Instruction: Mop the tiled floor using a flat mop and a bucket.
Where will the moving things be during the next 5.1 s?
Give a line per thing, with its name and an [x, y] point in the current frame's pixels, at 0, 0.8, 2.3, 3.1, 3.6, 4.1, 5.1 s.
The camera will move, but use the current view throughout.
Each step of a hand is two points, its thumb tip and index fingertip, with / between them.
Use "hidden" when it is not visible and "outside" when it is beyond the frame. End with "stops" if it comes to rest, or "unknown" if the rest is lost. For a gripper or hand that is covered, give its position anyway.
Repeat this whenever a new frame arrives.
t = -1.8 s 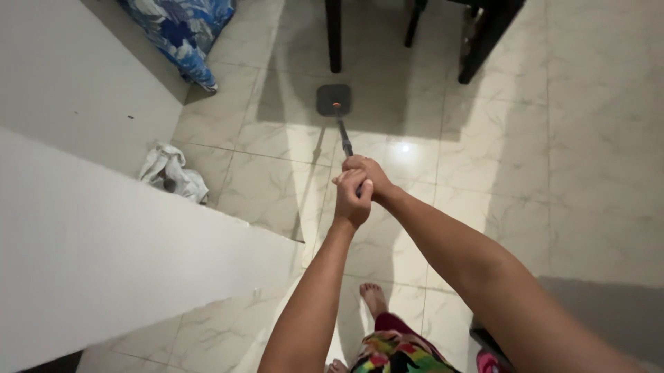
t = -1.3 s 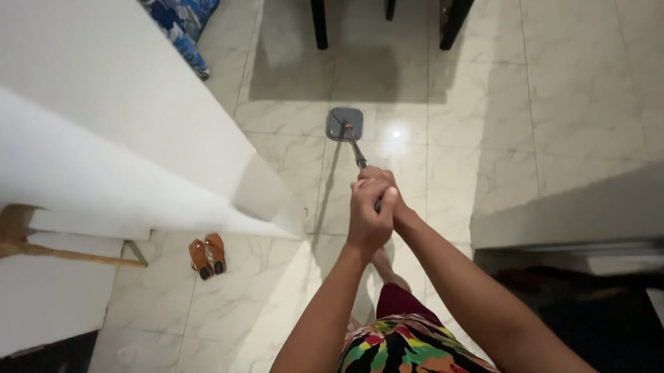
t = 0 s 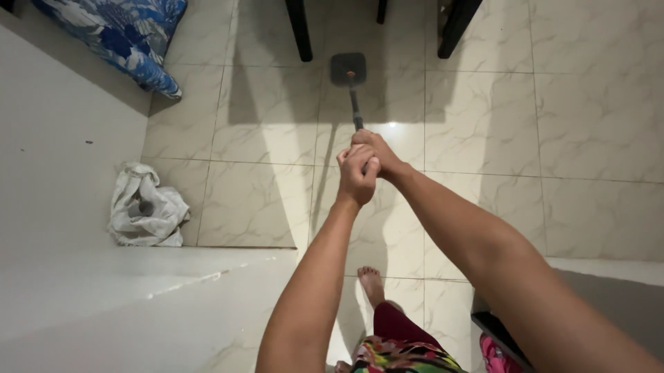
gray flat mop: [354, 99] [346, 154] [357, 176] [327, 205] [302, 280] [289, 279] [246, 215]
left hand: [375, 160]/[374, 169] [377, 224]/[374, 231] [379, 260]/[376, 263] [364, 287]/[363, 293] [367, 372]/outside outside [295, 298]/[294, 299]
right hand: [351, 158]/[362, 152] [336, 205]/[359, 205] [343, 243]/[355, 231] [320, 267]/[339, 260] [313, 309]/[335, 312] [314, 308]/[332, 321] [257, 282]/[278, 275]

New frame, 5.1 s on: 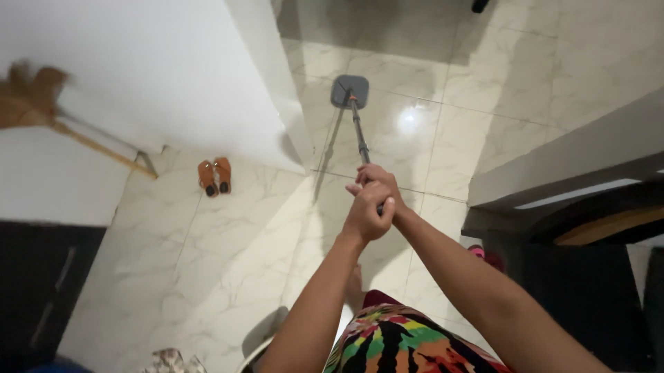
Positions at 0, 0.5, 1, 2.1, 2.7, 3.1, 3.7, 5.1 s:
gray flat mop: [357, 121] [324, 225] [361, 282] [335, 120] [356, 227] [338, 226] [350, 114] [323, 178]
left hand: [391, 201]/[388, 204] [389, 288]/[384, 294] outside [375, 181]/[369, 188] [429, 305]/[416, 310] [405, 316]/[389, 315] [381, 174]/[374, 178] [360, 252]/[354, 250]
right hand: [348, 188]/[367, 187] [336, 273]/[357, 267] [372, 312]/[391, 315] [342, 189]/[355, 179] [357, 272]/[377, 275] [340, 266]/[357, 270] [353, 179]/[356, 173] [318, 233]/[329, 232]

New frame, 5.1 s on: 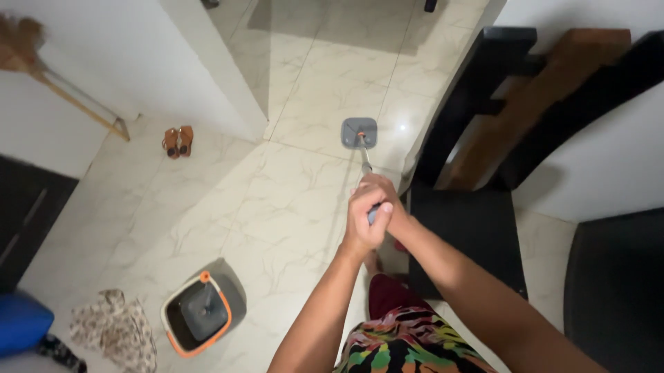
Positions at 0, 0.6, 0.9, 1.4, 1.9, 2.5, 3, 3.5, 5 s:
gray flat mop: [364, 150] [387, 109] [397, 113] [395, 128] [384, 139] [386, 122] [383, 126] [363, 147] [361, 84]
left hand: [390, 206]/[384, 207] [387, 160]/[387, 165] [389, 165]/[386, 171] [399, 171]/[397, 174] [401, 195]/[396, 194] [395, 172]/[393, 174] [390, 185]/[387, 187] [392, 207]/[391, 209] [401, 141]/[399, 144]
right hand: [353, 200]/[362, 200] [367, 171]/[371, 157] [369, 175]/[378, 166] [366, 175]/[372, 171] [365, 180]/[379, 184] [370, 173]/[369, 163] [365, 181]/[370, 175] [346, 197]/[363, 199] [364, 149]/[374, 142]

